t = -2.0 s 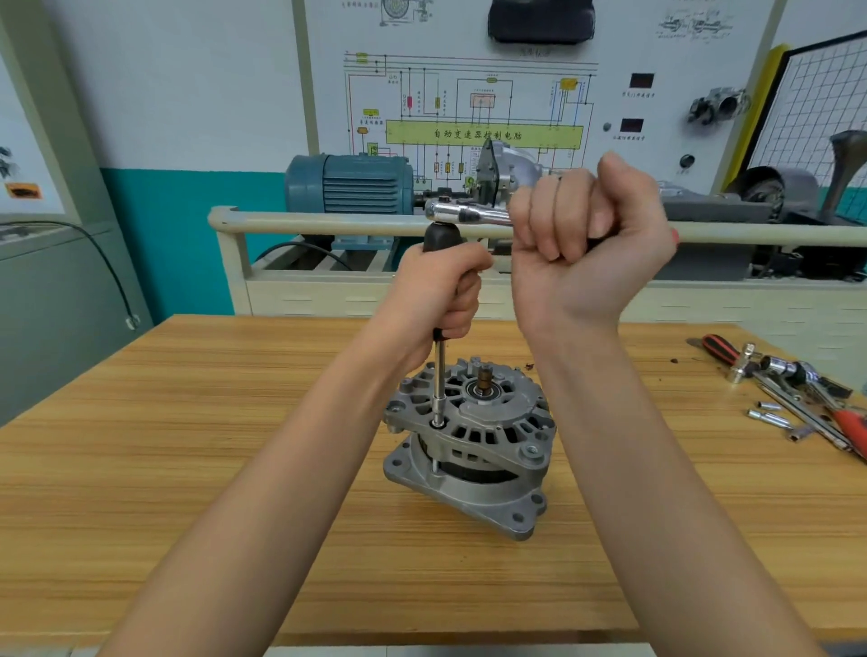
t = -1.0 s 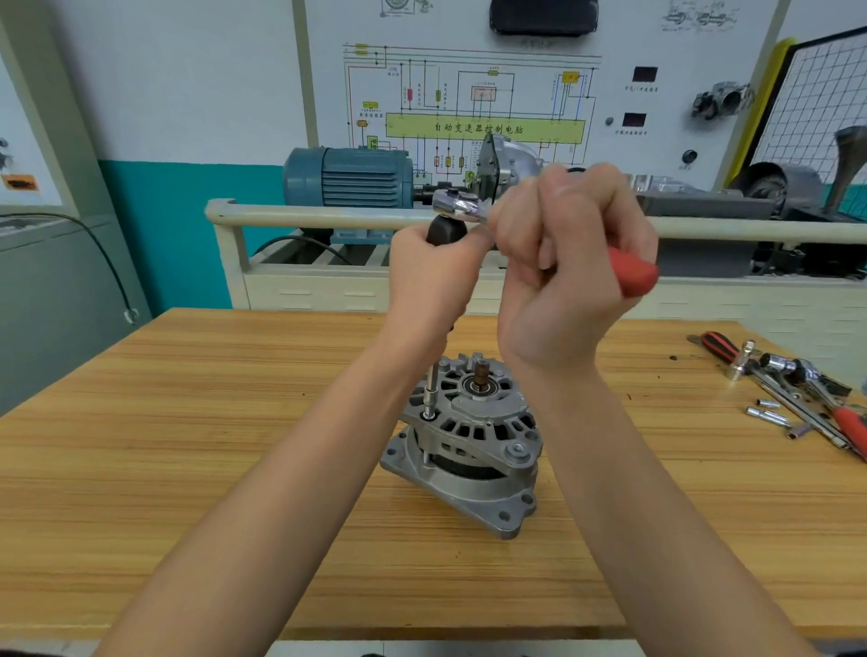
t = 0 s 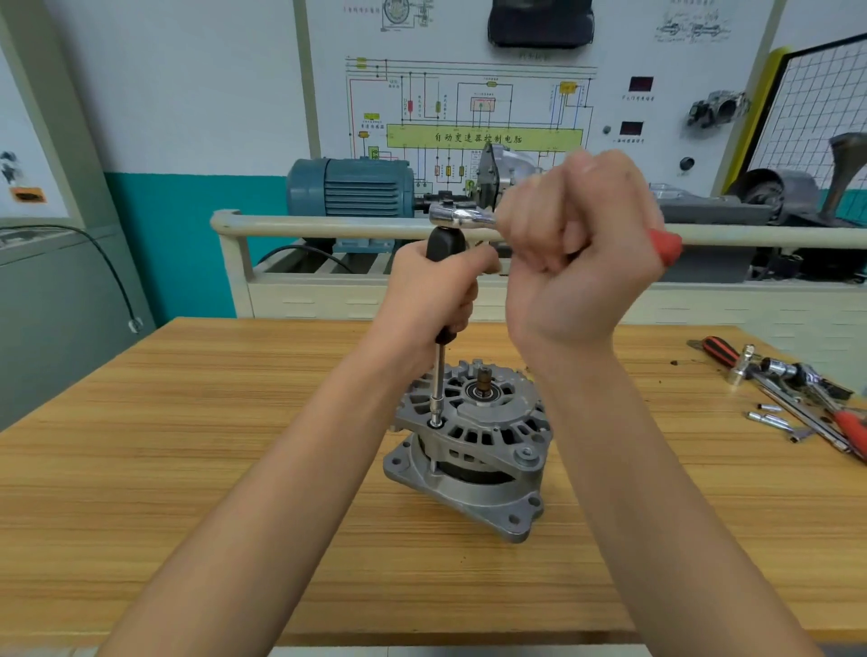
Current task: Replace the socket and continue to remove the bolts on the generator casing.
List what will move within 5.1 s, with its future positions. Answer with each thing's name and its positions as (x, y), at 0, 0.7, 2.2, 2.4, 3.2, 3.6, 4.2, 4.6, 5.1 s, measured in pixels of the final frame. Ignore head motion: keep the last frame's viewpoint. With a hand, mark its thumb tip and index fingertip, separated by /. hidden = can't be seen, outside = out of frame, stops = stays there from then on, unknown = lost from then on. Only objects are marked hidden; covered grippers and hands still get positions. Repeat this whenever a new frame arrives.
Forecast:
red-handled ratchet wrench with black-grip socket extension: (446, 244) (477, 249) (476, 247) (472, 248) (479, 245) (480, 242) stops
left hand: (490, 272)/(460, 275) (508, 263)/(491, 275) (497, 271)/(480, 279) (509, 280)/(481, 283) (513, 269)/(484, 272) (533, 271)/(491, 288) (534, 277)/(495, 292) (512, 270)/(492, 281) (540, 274)/(497, 295)
right hand: (540, 161)/(574, 238) (548, 178)/(582, 258) (555, 167)/(604, 227) (599, 153)/(634, 241) (601, 151)/(642, 237) (641, 166)/(671, 234) (638, 166)/(665, 228) (593, 170)/(643, 249) (629, 169)/(655, 227)

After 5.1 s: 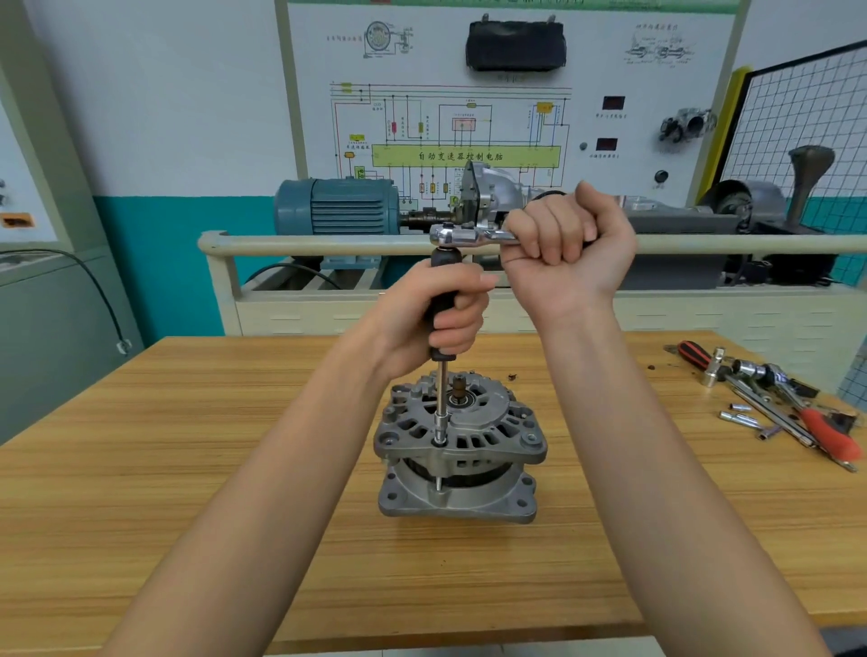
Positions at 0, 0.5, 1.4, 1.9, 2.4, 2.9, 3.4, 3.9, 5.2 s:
left hand: (497, 286)/(457, 306) (473, 281)/(449, 290) (480, 279)/(455, 287) (482, 278)/(451, 294) (494, 279)/(456, 297) (476, 271)/(457, 283) (503, 285)/(459, 299) (487, 287)/(450, 290) (467, 271)/(447, 277)
right hand: (573, 190)/(596, 241) (509, 198)/(542, 268) (528, 186)/(561, 257) (566, 184)/(593, 249) (569, 184)/(596, 237) (519, 202)/(559, 275) (580, 193)/(601, 244) (553, 182)/(589, 259) (473, 269)/(486, 182)

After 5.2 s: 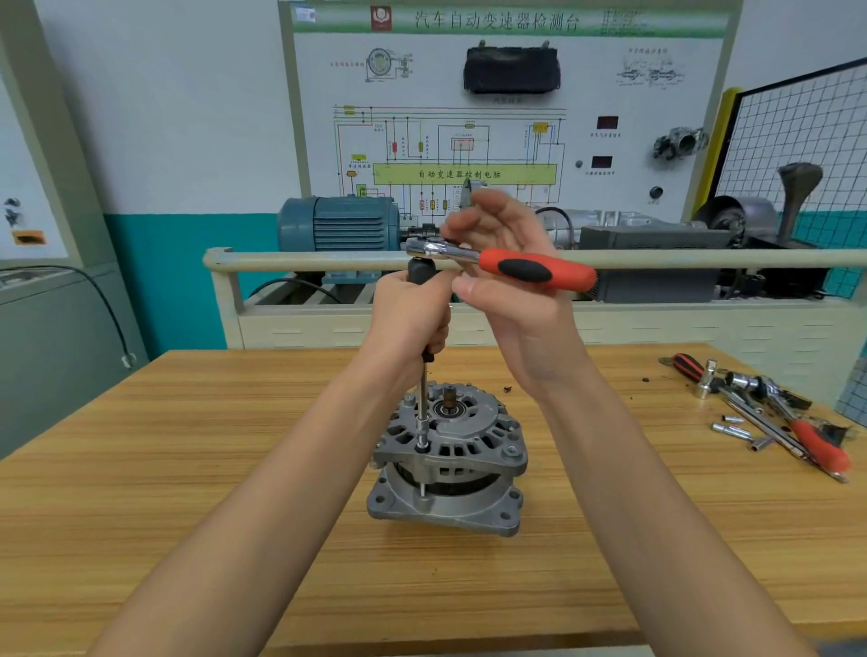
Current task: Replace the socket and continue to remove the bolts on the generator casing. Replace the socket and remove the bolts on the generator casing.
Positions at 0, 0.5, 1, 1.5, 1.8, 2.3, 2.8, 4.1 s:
red-handled ratchet wrench with black-grip socket extension: (421, 271) (412, 235) (310, 194) (291, 279) (315, 271) (329, 305) (367, 315) (356, 473)
long silver bolt: (423, 484) (416, 440) (433, 392) (466, 374) (482, 376) (524, 340) (540, 277) (456, 302)
left hand: (453, 286)/(434, 292) (447, 249)/(425, 255) (363, 198)/(337, 209) (342, 264)/(322, 280) (363, 256)/(344, 278) (368, 272)/(357, 292) (380, 286)/(407, 296) (436, 335)/(440, 342)
right hand: (454, 285)/(466, 205) (436, 309)/(464, 252) (415, 385)/(404, 401) (465, 372)/(448, 369) (480, 374)/(469, 387) (510, 337)/(502, 329) (561, 260)/(539, 268) (462, 285)/(445, 294)

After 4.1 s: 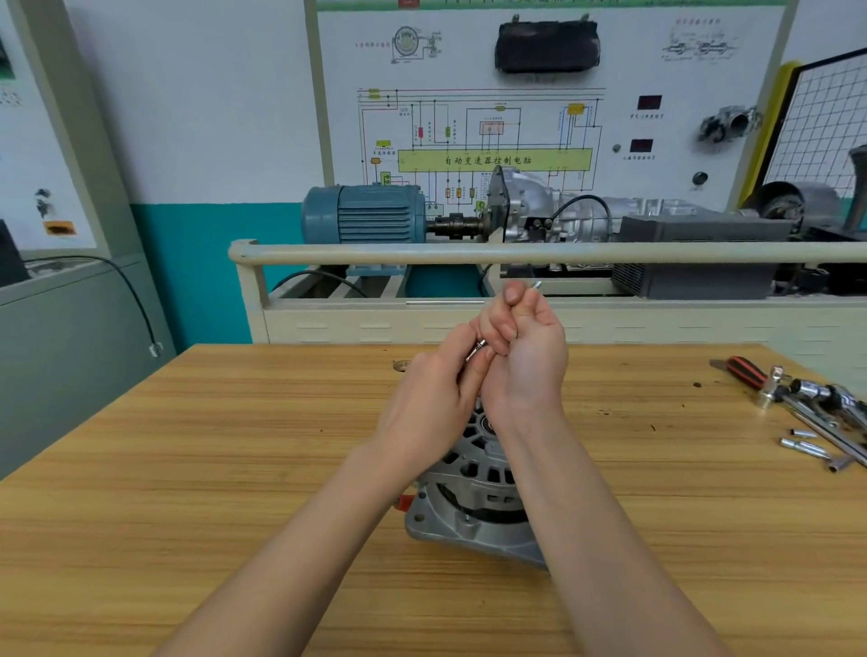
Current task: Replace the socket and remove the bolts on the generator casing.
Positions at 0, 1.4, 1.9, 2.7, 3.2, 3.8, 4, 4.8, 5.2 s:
red-handled ratchet wrench with black-grip socket extension: (404, 503) (398, 502) (400, 502) (391, 500) (385, 395) (668, 433) (624, 431) (625, 450) (649, 406)
long silver bolt: (516, 309) (509, 308) (508, 320) (539, 323) (609, 320) (644, 453) (625, 466) stops
left hand: (491, 345)/(496, 354) (485, 356)/(467, 360) (479, 358)/(475, 385) (473, 339)/(463, 376) (498, 118)/(480, 174) (751, 265)/(746, 306) (701, 303)/(692, 341) (671, 313)/(679, 332) (699, 180)/(749, 245)
right hand: (519, 287)/(504, 299) (518, 277)/(506, 286) (520, 284)/(506, 293) (552, 273)/(527, 286) (599, 276)/(565, 280) (644, 466)/(637, 460) (633, 477)/(626, 461) (664, 312)/(674, 283) (743, 214)/(755, 196)

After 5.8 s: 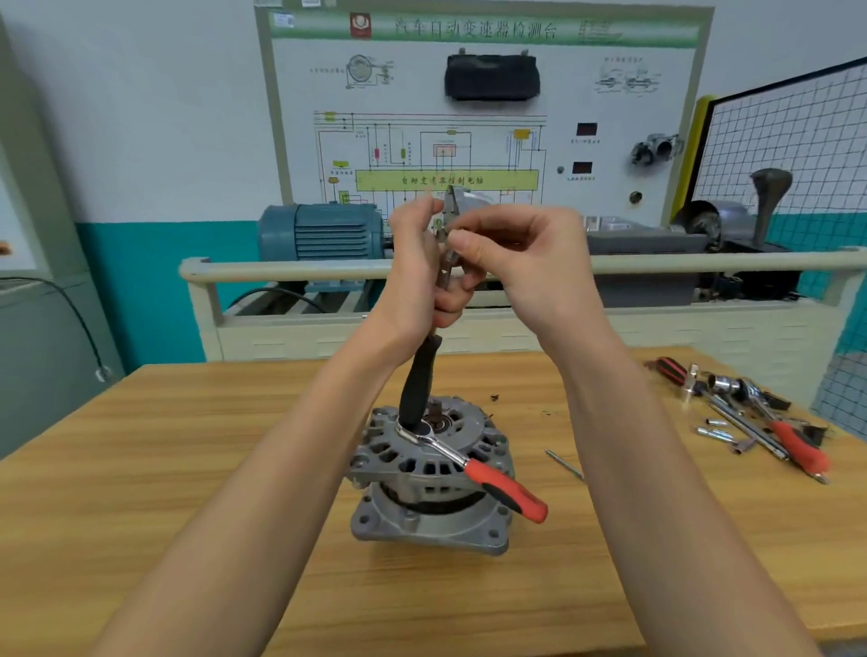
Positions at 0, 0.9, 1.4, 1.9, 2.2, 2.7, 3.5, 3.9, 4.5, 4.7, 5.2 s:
red-handled ratchet wrench with black-grip socket extension: (415, 400) (401, 418) (372, 446) (370, 471) (366, 472) (368, 374) (397, 280) (379, 260) (533, 258) (527, 273) (487, 297)
left hand: (426, 193)/(470, 239) (430, 289)/(440, 313) (443, 293)/(439, 325) (454, 305)/(447, 338) (462, 307)/(459, 341) (375, 261)/(384, 277) (390, 327)/(388, 342) (406, 287)/(390, 309) (491, 405)/(450, 370) (482, 430)/(468, 404) (458, 393)/(450, 415)
right hand: (454, 240)/(450, 232) (413, 249)/(409, 250) (423, 255)/(417, 262) (445, 273)/(436, 288) (449, 278)/(440, 288) (439, 394)/(407, 304) (490, 300)/(477, 280) (518, 218)/(478, 233) (500, 229)/(507, 262) (490, 254)/(508, 290) (452, 285)/(468, 316)

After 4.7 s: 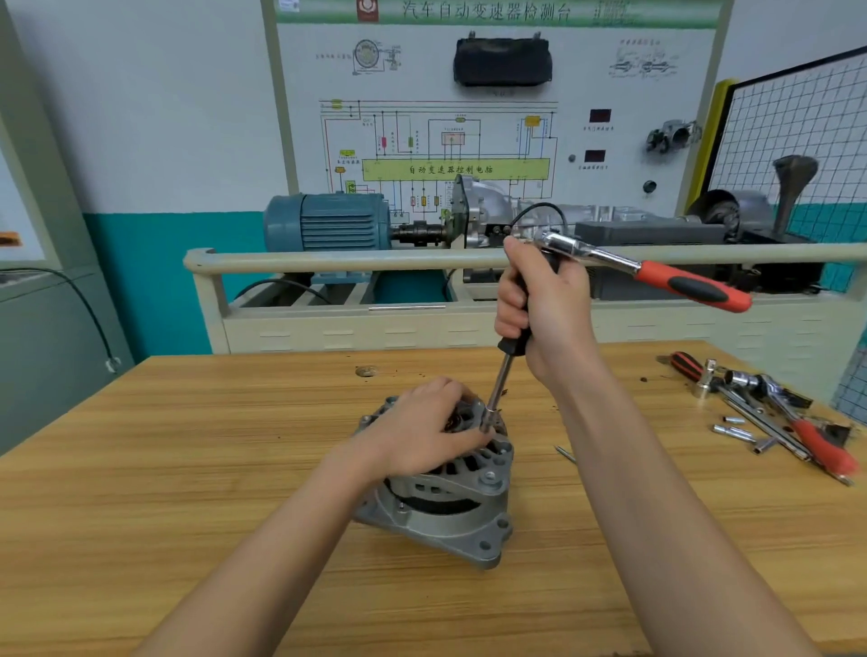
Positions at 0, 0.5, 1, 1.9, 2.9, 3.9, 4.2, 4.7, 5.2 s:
red-handled ratchet wrench with black-grip socket extension: (542, 264) (499, 289) (452, 293) (463, 300) (424, 295) (442, 316) (431, 312) (429, 309) (447, 310)
silver alternator (generator): (436, 478) (433, 475) (436, 477) (434, 478) (434, 474) (432, 460) (431, 461) (439, 478) (439, 478)
left hand: (491, 428)/(477, 400) (467, 389)/(458, 411) (454, 394)/(449, 415) (444, 403)/(436, 412) (459, 394)/(452, 406) (463, 364)/(434, 368) (463, 342)/(421, 362) (481, 349)/(450, 372) (489, 326)/(465, 343)
right hand: (502, 243)/(522, 282) (462, 277)/(478, 309) (406, 288)/(434, 330) (421, 291)/(451, 333) (373, 320)/(423, 326) (447, 290)/(443, 263) (493, 262)/(491, 270) (561, 217)/(572, 285) (529, 255)/(569, 329)

